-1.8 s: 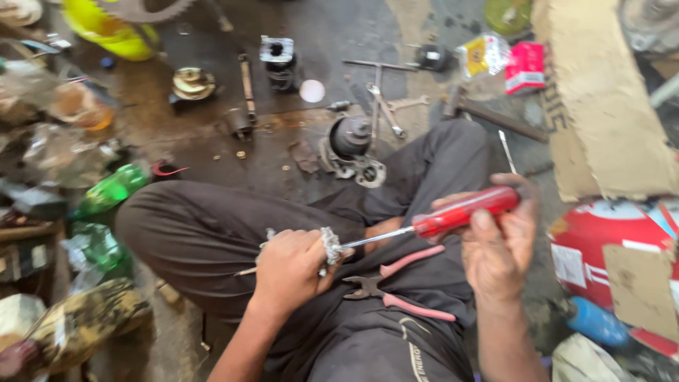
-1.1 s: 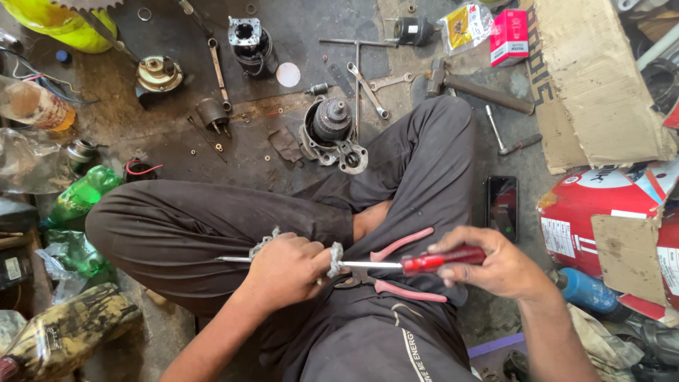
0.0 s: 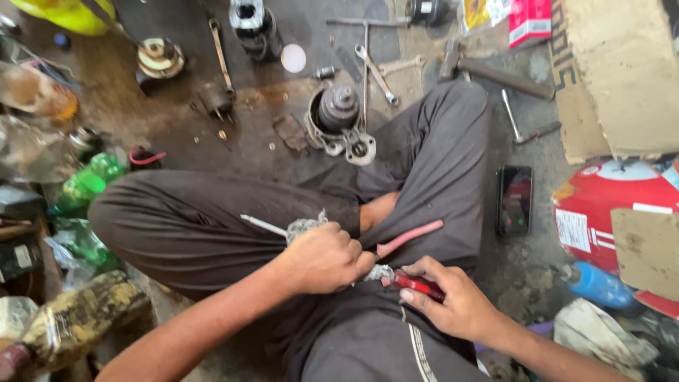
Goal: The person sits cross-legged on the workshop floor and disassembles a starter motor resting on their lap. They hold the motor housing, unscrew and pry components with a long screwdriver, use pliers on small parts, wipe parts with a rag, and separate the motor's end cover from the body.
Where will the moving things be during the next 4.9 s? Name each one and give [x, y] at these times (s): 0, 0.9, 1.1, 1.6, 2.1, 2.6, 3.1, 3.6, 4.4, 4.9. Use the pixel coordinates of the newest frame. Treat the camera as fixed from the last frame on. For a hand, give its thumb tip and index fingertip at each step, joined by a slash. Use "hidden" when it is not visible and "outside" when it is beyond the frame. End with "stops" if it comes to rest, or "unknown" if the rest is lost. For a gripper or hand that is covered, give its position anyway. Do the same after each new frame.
long red-handled screwdriver: [371, 268] [357, 249] [361, 253] [363, 247] [355, 248] [346, 250] [429, 210] [446, 214] [424, 219] [426, 225]
dirty grey rag: [310, 229] [341, 245] [345, 248] [357, 228] [344, 214] [325, 246] [213, 115] [177, 135] stops
black smartphone: [515, 201] [515, 201] [515, 201] [507, 179] outside outside hidden hidden hidden hidden
starter motor housing with armature: [338, 120] [338, 120] [338, 120] [338, 120] [338, 120] [338, 120] [338, 120] [351, 111] stops
left hand: [356, 268]/[348, 261] [330, 256]/[331, 247] [336, 257]/[335, 244] [353, 257]/[346, 228] [344, 233]/[332, 212] [301, 258]/[313, 237] [215, 131]/[200, 112] [366, 124]/[354, 71] [362, 106]/[348, 79] [362, 107]/[349, 78]
right hand: [406, 293]/[406, 272] [480, 227]/[473, 212] [515, 189]/[561, 171] [499, 173]/[566, 164] [390, 31]/outside [350, 22]/outside [469, 265]/[462, 225] [484, 260]/[477, 230] [446, 261]/[443, 234] [453, 258]/[436, 240]

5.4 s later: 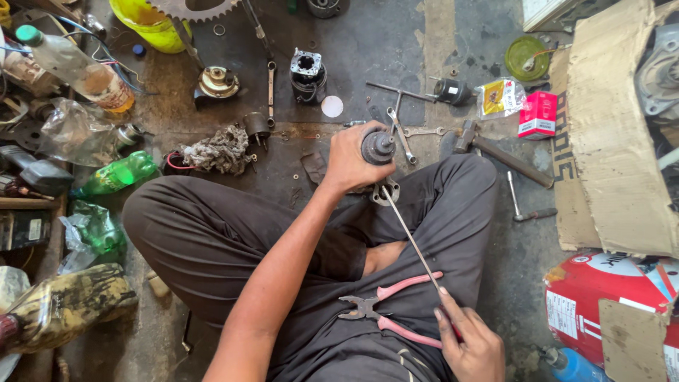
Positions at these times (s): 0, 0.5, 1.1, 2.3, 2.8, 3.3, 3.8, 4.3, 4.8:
starter motor housing with armature: [378, 160] [380, 159] [393, 163] [380, 159] [378, 159] [379, 165] stops
right hand: [438, 312]/[445, 288] [436, 310]/[438, 291] [442, 312]/[447, 292] [452, 310]/[458, 279] [447, 310]/[452, 279] [446, 308]/[451, 283] [446, 311]/[450, 283] [442, 314]/[447, 284] [438, 316]/[438, 288]

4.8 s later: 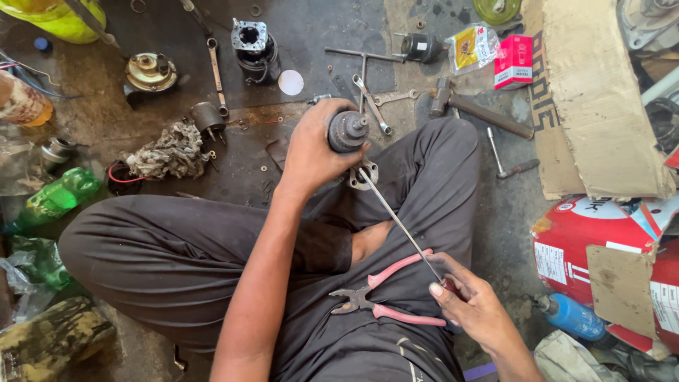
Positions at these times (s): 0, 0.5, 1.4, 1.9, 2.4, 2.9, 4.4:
long red-handled screwdriver: [417, 246] [416, 244] [414, 262] [421, 292] [400, 277] [387, 282] [387, 282]
starter motor housing with armature: [350, 142] [356, 142] [345, 140] [310, 132] [297, 144] [306, 157] [314, 161]
left hand: [366, 149]/[354, 108] [364, 142]/[353, 117] [361, 133]/[343, 112] [289, 107]/[294, 102] [256, 117]/[290, 104] [326, 148]/[313, 127] [333, 138]/[304, 125]
right hand: [432, 289]/[429, 260] [433, 285]/[436, 257] [431, 299]/[423, 268] [459, 327]/[447, 294] [423, 316]/[404, 292] [410, 308]/[406, 276] [403, 253]/[406, 220]

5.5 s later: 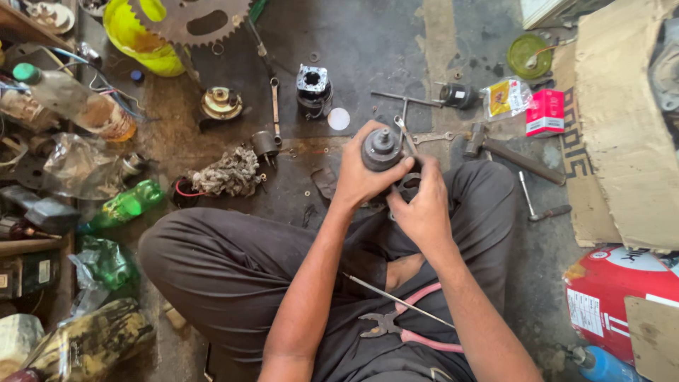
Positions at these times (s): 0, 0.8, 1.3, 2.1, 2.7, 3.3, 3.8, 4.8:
long red-handled screwdriver: [424, 313] [424, 313] [424, 313] [438, 319] [474, 313] [482, 304] [472, 302] [447, 316]
starter motor housing with armature: [388, 164] [395, 174] [382, 168] [389, 170] [375, 172] [391, 168] [389, 166] [393, 169]
left hand: [409, 161]/[393, 141] [417, 177]/[408, 150] [398, 178]/[397, 152] [411, 157]/[396, 138] [384, 146]/[371, 136] [413, 149]/[397, 139] [408, 144]/[392, 135] [413, 150]/[395, 139]
right hand: [388, 186]/[411, 155] [402, 183]/[407, 171] [398, 186]/[401, 167] [472, 353]/[463, 307] [508, 358]/[491, 332] [508, 354]/[497, 310] [498, 349]/[489, 316] [463, 357]/[447, 319]

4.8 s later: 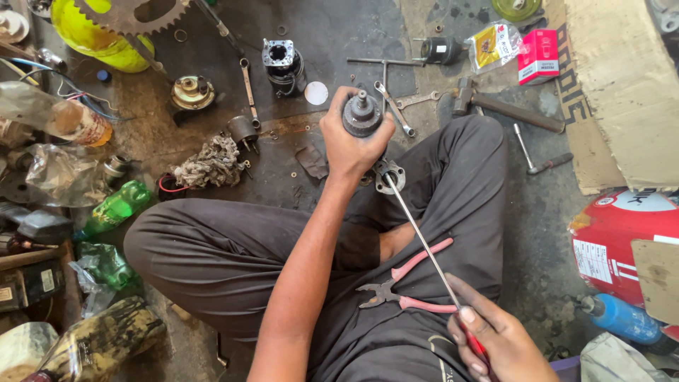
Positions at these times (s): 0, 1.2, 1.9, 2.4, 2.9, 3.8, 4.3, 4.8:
long red-handled screwdriver: [443, 278] [434, 277] [487, 242] [474, 245] [473, 259] [449, 260] [458, 255] [487, 256]
right hand: [463, 316]/[445, 281] [443, 310]/[444, 279] [512, 263]/[492, 241] [497, 266]/[478, 246] [493, 276]/[470, 257] [471, 289]/[454, 266] [475, 286]/[466, 257] [500, 293]/[495, 254]

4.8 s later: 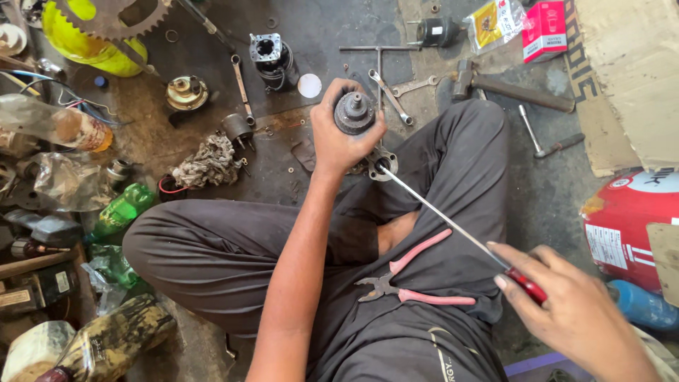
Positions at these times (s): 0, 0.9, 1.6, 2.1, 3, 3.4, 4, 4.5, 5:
long red-handled screwdriver: [483, 247] [494, 207] [479, 246] [478, 246] [495, 231] [537, 246] [519, 227] [479, 227] [459, 240]
right hand: [501, 284]/[495, 244] [508, 208]/[482, 200] [485, 263]/[476, 241] [491, 264]/[478, 246] [540, 277]/[509, 235] [590, 292]/[572, 254] [572, 262]/[560, 238] [521, 263]/[509, 240] [482, 278]/[491, 254]

